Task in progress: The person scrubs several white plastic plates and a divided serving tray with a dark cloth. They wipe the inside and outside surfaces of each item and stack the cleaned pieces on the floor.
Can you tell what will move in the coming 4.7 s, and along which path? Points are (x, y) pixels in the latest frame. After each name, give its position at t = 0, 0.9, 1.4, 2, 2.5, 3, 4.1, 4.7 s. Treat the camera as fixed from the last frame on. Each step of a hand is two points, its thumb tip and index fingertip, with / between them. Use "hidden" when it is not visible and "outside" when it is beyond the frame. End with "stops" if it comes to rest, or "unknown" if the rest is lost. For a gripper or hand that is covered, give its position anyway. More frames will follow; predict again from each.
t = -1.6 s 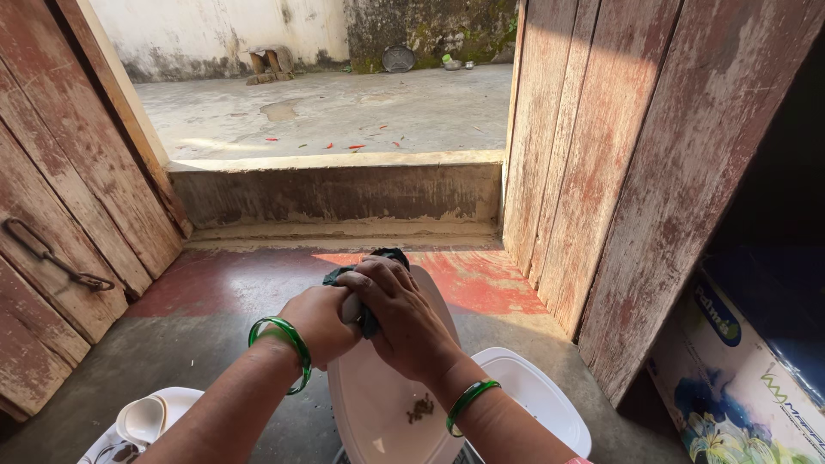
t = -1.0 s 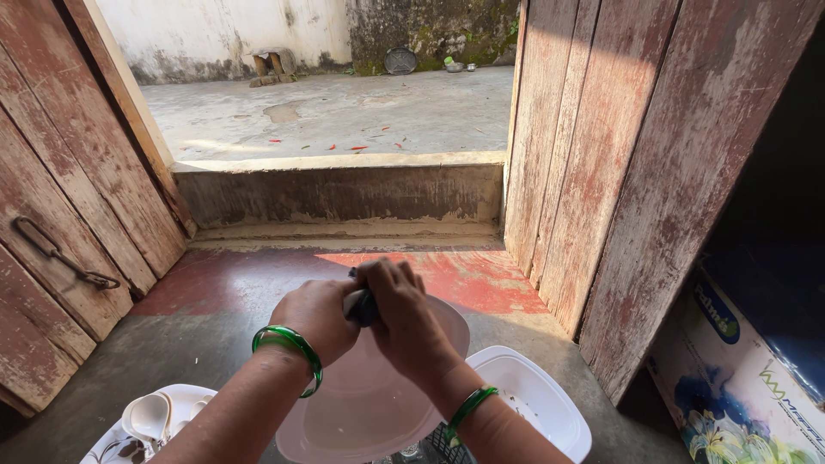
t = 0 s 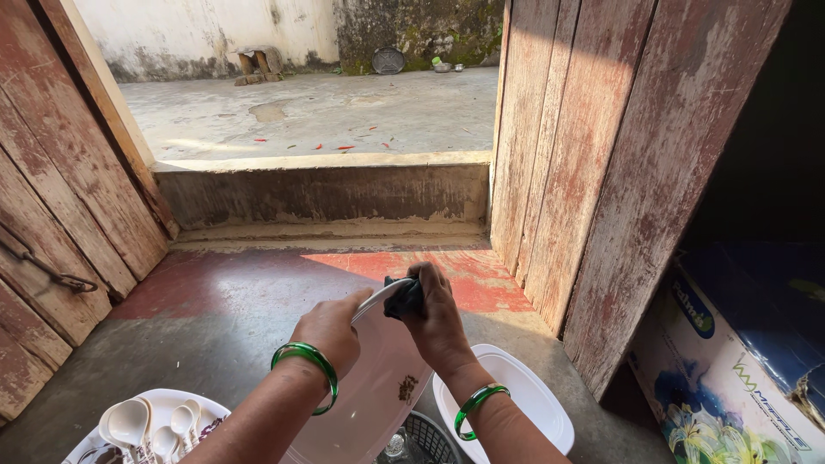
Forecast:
white plastic serving bowl: (363, 376) (374, 373) (358, 379) (356, 367) (378, 363) (377, 355) (373, 341) (384, 339)
dark cloth: (405, 298) (418, 294) (393, 304) (399, 324) (351, 340) (332, 353) (366, 374) (333, 363)
left hand: (343, 328)/(371, 288) (337, 323)/(374, 297) (342, 328)/(373, 299) (329, 323)/(347, 284) (351, 308)/(353, 289) (355, 282)/(348, 280) (362, 276)/(358, 260) (353, 274)/(345, 263)
right hand: (393, 304)/(410, 276) (416, 293)/(423, 270) (395, 306)/(398, 289) (392, 338)/(417, 317) (349, 362)/(344, 328) (332, 363)/(327, 322) (365, 393)/(371, 357) (336, 368)/(331, 324)

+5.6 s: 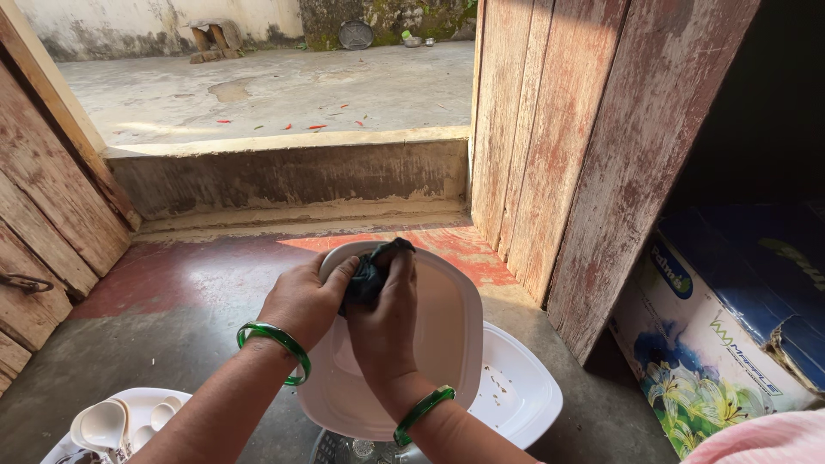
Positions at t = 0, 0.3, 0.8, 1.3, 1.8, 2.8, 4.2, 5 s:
white plastic serving bowl: (391, 342) (377, 341) (373, 344) (389, 347) (363, 335) (383, 336) (358, 327) (353, 334)
dark cloth: (371, 273) (378, 274) (360, 287) (385, 265) (344, 273) (333, 312) (311, 369) (399, 280)
left hand: (353, 260)/(344, 260) (360, 269)/(352, 261) (319, 335)/(346, 277) (333, 328)/(353, 281) (331, 283)/(346, 268) (344, 255)/(348, 253) (327, 249)/(327, 244) (304, 244)/(292, 255)
right hand: (354, 275)/(377, 256) (382, 274)/(395, 239) (376, 287)/(369, 248) (396, 274)/(399, 218) (356, 287)/(356, 233) (332, 322)/(335, 277) (298, 386)/(299, 337) (385, 273)/(373, 282)

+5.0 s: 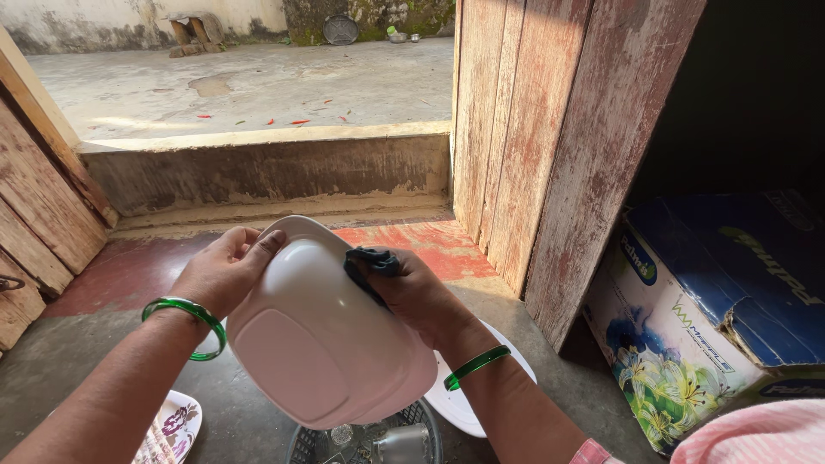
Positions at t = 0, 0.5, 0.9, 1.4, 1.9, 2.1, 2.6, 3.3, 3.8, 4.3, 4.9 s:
white plastic serving bowl: (329, 325) (325, 327) (316, 309) (327, 323) (347, 303) (336, 304) (358, 304) (373, 301) (347, 325) (355, 299) (370, 304)
dark cloth: (371, 269) (380, 242) (294, 283) (327, 240) (390, 213) (335, 245) (422, 240) (438, 227) (361, 254) (420, 230) (445, 239)
left hand: (279, 236)/(268, 248) (322, 238)/(321, 261) (291, 216)/(312, 242) (293, 193)/(312, 243) (318, 181)/(321, 259) (321, 186)/(330, 239) (322, 208)/(333, 267) (311, 208)/(342, 261) (337, 213)/(332, 275) (319, 215)/(333, 253) (335, 200)/(323, 272)
right hand: (357, 263)/(347, 272) (367, 256)/(373, 235) (289, 291)/(303, 245) (316, 264)/(341, 235) (401, 199)/(403, 186) (334, 255)/(336, 208) (430, 228)/(410, 230) (441, 213)/(423, 218) (380, 238)/(368, 230) (439, 216)/(419, 220) (452, 225)/(433, 233)

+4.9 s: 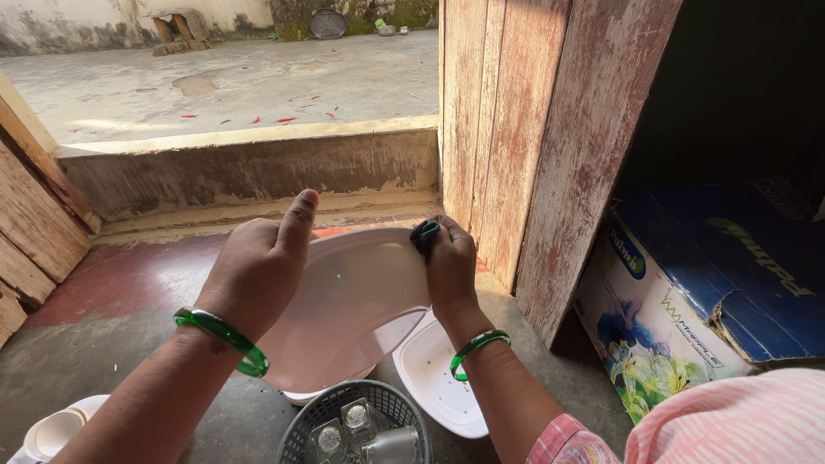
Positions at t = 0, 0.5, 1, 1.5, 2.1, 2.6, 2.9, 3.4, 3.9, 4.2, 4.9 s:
white plastic serving bowl: (346, 309) (308, 323) (333, 313) (329, 267) (338, 270) (316, 267) (319, 263) (359, 285) (349, 302) (374, 292) (365, 295)
dark cloth: (425, 238) (323, 258) (397, 232) (427, 257) (393, 212) (336, 238) (392, 251) (422, 223) (367, 222) (443, 222) (413, 223)
left hand: (305, 202)/(296, 277) (284, 180)/(310, 254) (340, 218)/(326, 272) (245, 173)/(272, 216) (291, 178)/(318, 215) (265, 179)/(293, 220) (250, 176)/(281, 216) (332, 194)/(351, 225) (315, 183)/(330, 249) (341, 202)/(364, 246) (312, 183)/(308, 255)
right hand: (432, 224)/(413, 233) (343, 237)/(339, 234) (410, 220)/(396, 222) (436, 258)/(401, 250) (411, 204)/(429, 175) (364, 223)/(386, 188) (409, 240)/(420, 215) (437, 208)/(441, 179) (385, 205)/(375, 154) (447, 203)/(431, 208) (411, 208)/(399, 198)

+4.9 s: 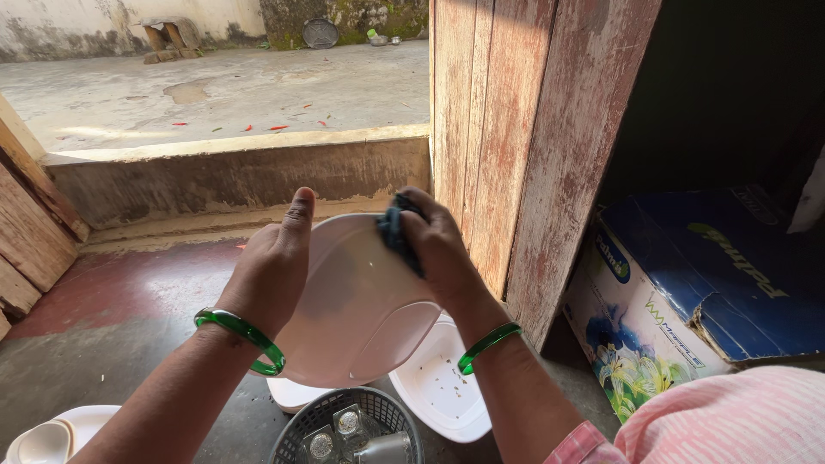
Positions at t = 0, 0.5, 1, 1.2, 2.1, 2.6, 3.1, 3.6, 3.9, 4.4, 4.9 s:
white plastic serving bowl: (355, 303) (321, 327) (319, 356) (318, 347) (342, 309) (351, 279) (348, 287) (339, 270) (353, 284) (365, 298) (356, 301)
dark cloth: (401, 232) (338, 278) (345, 266) (347, 273) (426, 253) (437, 295) (379, 253) (388, 260) (325, 238) (456, 273) (489, 272)
left hand: (302, 194)/(299, 264) (319, 222)/(314, 287) (311, 215)/(308, 275) (322, 224)/(308, 287) (343, 223)/(336, 265) (286, 191)/(317, 224) (317, 213)/(344, 256) (292, 194)/(319, 225) (299, 198)/(333, 224) (299, 214)/(302, 270) (251, 257)/(256, 278)
right hand: (399, 217)/(388, 207) (324, 275)/(320, 240) (357, 253)/(353, 242) (348, 266)/(341, 244) (426, 232)/(414, 234) (423, 280)/(397, 269) (418, 231)/(415, 218) (410, 246)/(393, 231) (316, 259)/(330, 199) (449, 250)/(426, 244) (488, 250)/(473, 261)

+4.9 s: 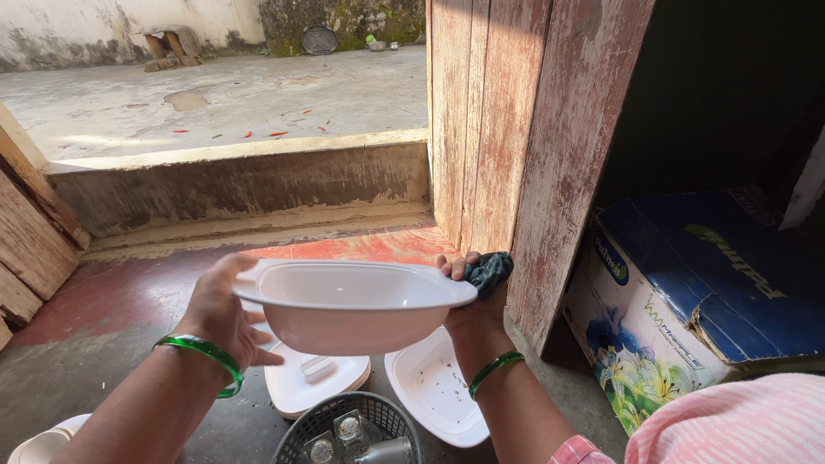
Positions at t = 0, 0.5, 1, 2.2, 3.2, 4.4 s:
white plastic serving bowl: (355, 304) (343, 300) (321, 316) (333, 352) (323, 371) (310, 369)
dark cloth: (487, 273) (355, 322) (314, 374) (304, 282) (323, 294) (326, 295)
left hand: (248, 262)/(254, 283) (273, 257)/(283, 273) (261, 256)/(279, 251) (289, 284)/(304, 266) (265, 341)/(300, 287) (249, 335)/(291, 290)
right hand: (487, 251)/(471, 263) (357, 303)/(379, 287) (320, 386)/(287, 358) (286, 297)/(316, 233) (329, 288)/(317, 259) (319, 294)/(305, 265)

